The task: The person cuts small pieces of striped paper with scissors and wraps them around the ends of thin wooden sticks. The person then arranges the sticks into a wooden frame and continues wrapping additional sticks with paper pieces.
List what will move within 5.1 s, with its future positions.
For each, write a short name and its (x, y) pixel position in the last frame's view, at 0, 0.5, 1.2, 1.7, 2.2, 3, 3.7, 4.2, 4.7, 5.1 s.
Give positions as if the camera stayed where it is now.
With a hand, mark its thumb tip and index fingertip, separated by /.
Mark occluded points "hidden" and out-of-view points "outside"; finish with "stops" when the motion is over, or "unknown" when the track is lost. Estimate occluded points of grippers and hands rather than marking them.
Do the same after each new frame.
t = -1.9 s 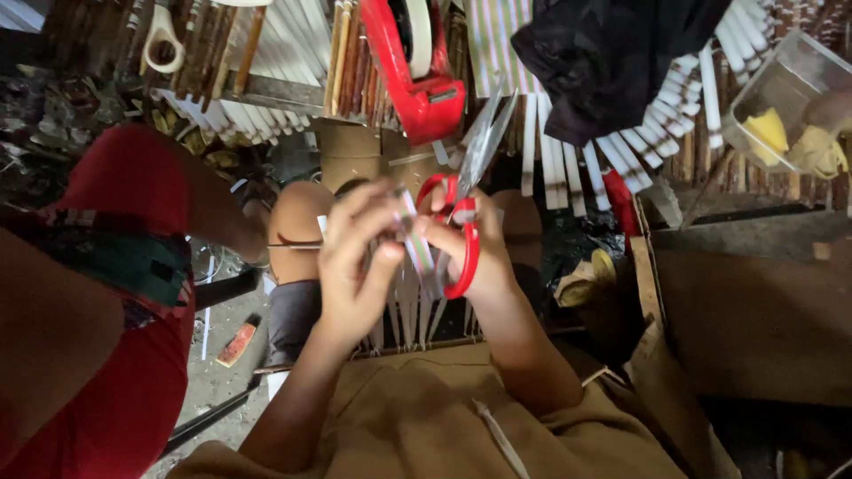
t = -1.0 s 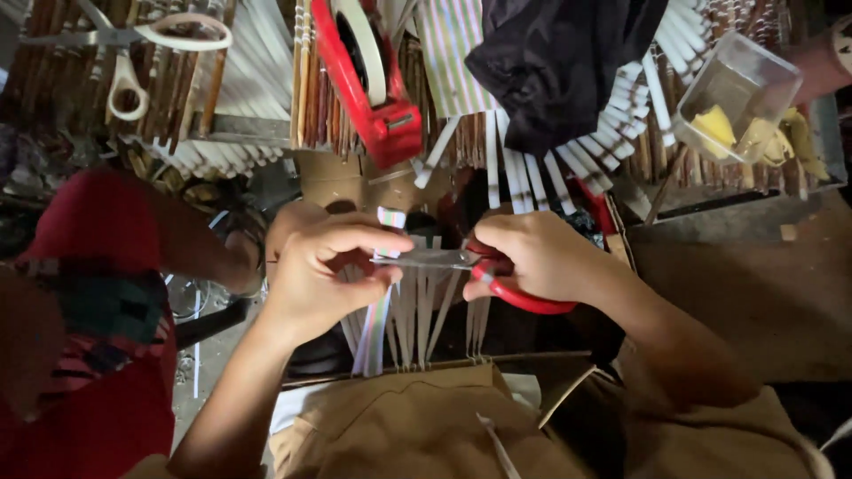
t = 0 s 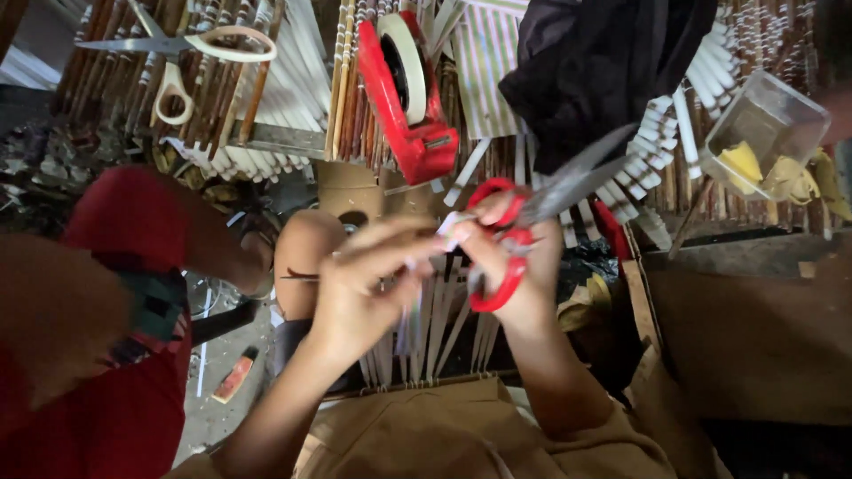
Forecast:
red-handled scissors: (527, 217) (466, 223) (451, 238) (450, 242) (448, 260) (470, 307) (476, 311) (473, 312) (470, 258) (467, 253)
striped paper strip: (429, 266) (427, 265) (430, 284) (425, 293) (409, 289) (382, 332) (392, 326) (411, 337) (414, 329) (411, 297)
left hand: (424, 263)/(449, 241) (422, 248)/(406, 219) (411, 255)/(407, 232) (407, 266)/(407, 245) (392, 275)/(410, 258) (392, 325)/(400, 284) (405, 322)/(416, 279) (422, 327)/(438, 278) (418, 327)/(442, 298) (400, 273)/(383, 251)
right hand: (456, 227)/(485, 221) (423, 228)/(448, 220) (409, 253)/(427, 239) (401, 270)/(421, 255) (410, 277)/(420, 259) (472, 346)/(494, 307) (468, 344)/(496, 329) (449, 337)/(470, 326) (424, 279)/(437, 266) (414, 274)/(435, 259)

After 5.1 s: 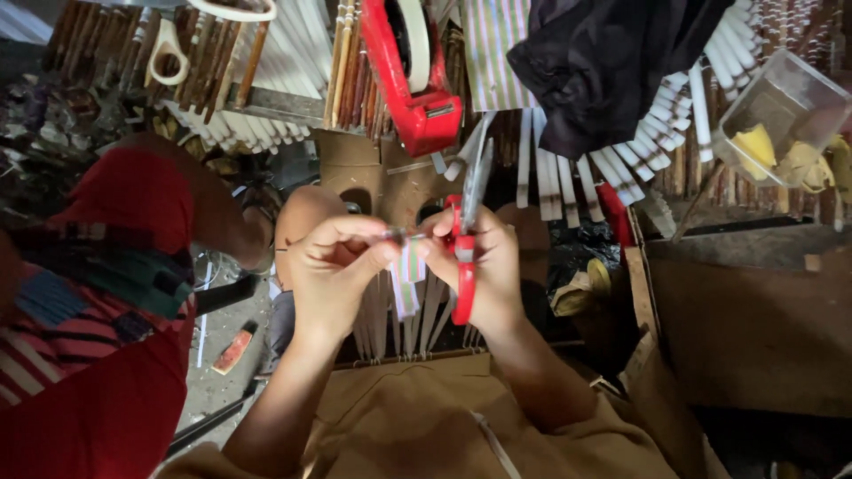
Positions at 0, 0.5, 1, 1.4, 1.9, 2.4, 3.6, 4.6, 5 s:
red-handled scissors: (466, 226) (449, 224) (416, 286) (450, 249) (478, 234) (478, 270) (488, 255) (459, 214) (440, 216)
striped paper strip: (407, 269) (407, 253) (400, 268) (410, 265) (427, 250) (384, 243) (419, 254) (405, 247) (401, 250)
left hand: (397, 245)/(380, 223) (407, 252)/(397, 221) (383, 245)/(386, 228) (382, 235)/(384, 217) (429, 288)/(434, 246) (404, 265)/(396, 238) (419, 302)/(428, 264) (410, 252)/(398, 223) (410, 247)/(406, 225)
right hand: (411, 246)/(433, 232) (414, 237)/(432, 227) (397, 264)/(414, 257) (414, 251)/(432, 237) (430, 258)/(445, 250) (463, 298)/(468, 282) (456, 285)/(459, 256) (411, 237)/(427, 227) (400, 234)/(421, 220)

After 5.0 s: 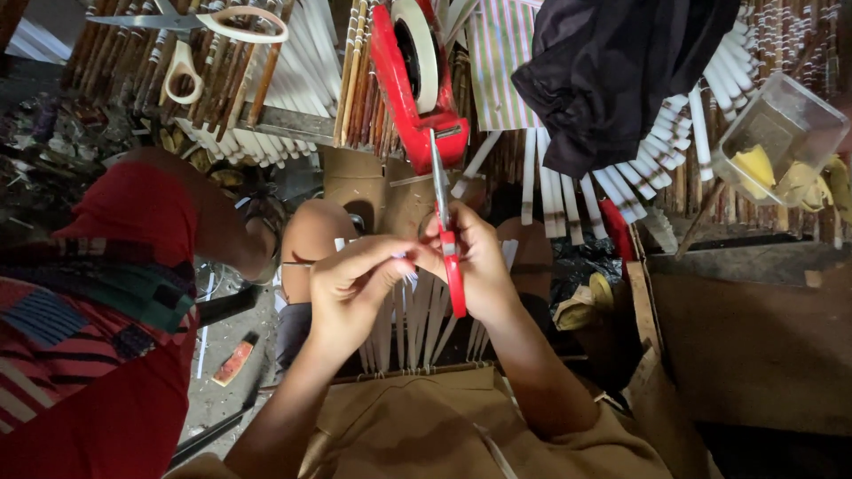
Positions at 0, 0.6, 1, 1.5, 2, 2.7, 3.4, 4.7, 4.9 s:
red-handled scissors: (446, 233) (405, 264) (450, 287) (433, 302) (501, 174) (515, 103) stops
striped paper strip: (407, 266) (392, 269) (381, 271) (393, 277) (394, 293) (395, 265) hidden hidden hidden
left hand: (417, 264)/(413, 243) (398, 301)/(395, 289) (371, 265)/(393, 280) (400, 276)/(395, 297) (390, 274)/(392, 309) (324, 262)/(369, 201) (440, 163)/(411, 123) (430, 129)/(408, 95) (382, 164)/(380, 127)
right hand: (406, 251)/(427, 236) (411, 275)/(418, 265) (422, 313)/(435, 272) (405, 326)/(436, 293) (489, 194)/(519, 181) (404, 270)/(409, 251) (425, 99)/(451, 131) (433, 108)/(469, 56) (423, 175)/(432, 147)

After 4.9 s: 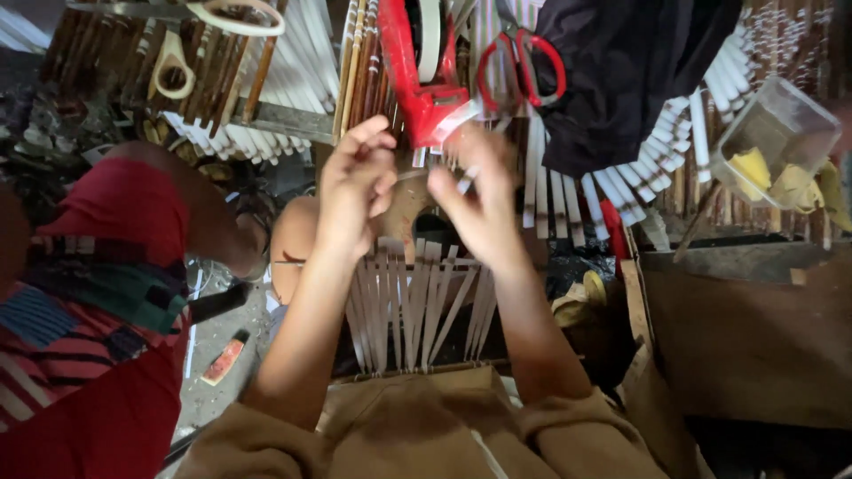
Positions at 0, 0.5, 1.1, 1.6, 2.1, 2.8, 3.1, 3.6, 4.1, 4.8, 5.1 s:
wooden stick with a row of white paper tubes: (415, 303) (415, 303) (384, 302) (392, 297) (385, 299) (389, 303) (400, 315) (400, 315) (400, 315) (387, 299) (390, 297)
left hand: (386, 161)/(383, 123) (342, 194)/(368, 171) (447, 283)/(449, 276) (445, 287)/(461, 250) (457, 274)/(439, 255) (443, 292)/(459, 283) (358, 242)/(364, 215) (365, 249)/(380, 220) (360, 240)/(390, 230) (471, 283)/(479, 245) (479, 281)/(476, 252)
right hand: (429, 173)/(439, 144) (378, 246)/(395, 256) (516, 246)/(510, 258) (483, 255)/(488, 254) (445, 261)/(446, 252) (416, 304)/(441, 212) (418, 280)/(425, 221) (402, 285)/(419, 213) (397, 283)/(424, 215) (508, 249)/(506, 243) (485, 250)/(489, 242)

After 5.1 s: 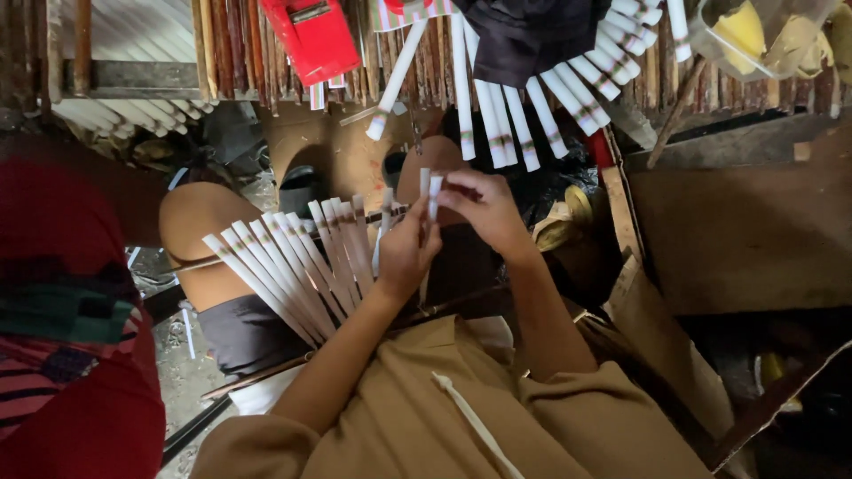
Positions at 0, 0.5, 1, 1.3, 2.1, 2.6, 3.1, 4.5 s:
left hand: (437, 225)/(427, 194) (431, 240)/(418, 217) (396, 225)/(406, 208) (312, 96)/(265, 43) (301, 55)/(274, 14) (242, 110)/(233, 77) (231, 181)/(285, 162) (437, 223)/(421, 202)
right hand: (428, 193)/(433, 182) (420, 219)/(424, 210) (355, 264)/(352, 170) (319, 8)/outside outside/(293, 9) (307, 168)/(309, 164) (303, 219)/(328, 226) (424, 208)/(439, 209)

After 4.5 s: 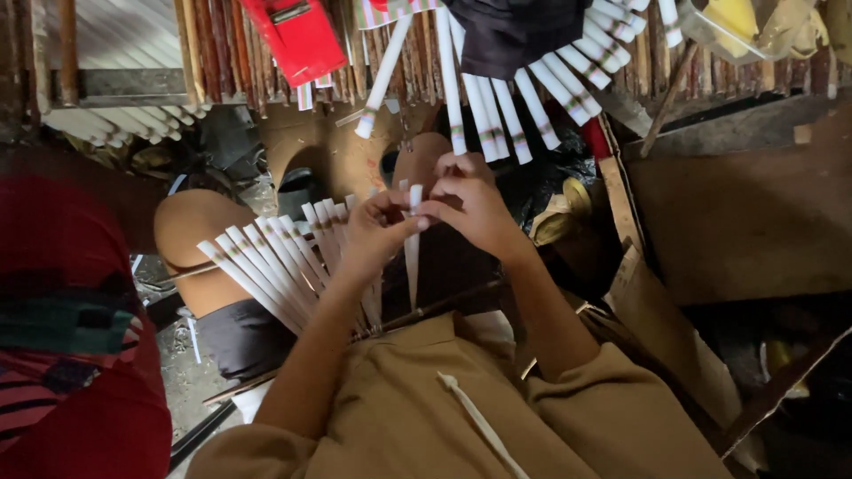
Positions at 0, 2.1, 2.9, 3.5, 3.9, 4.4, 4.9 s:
thin dark wooden stick: (313, 237) (313, 237) (313, 237) (313, 237) (330, 232) (358, 226) (332, 223)

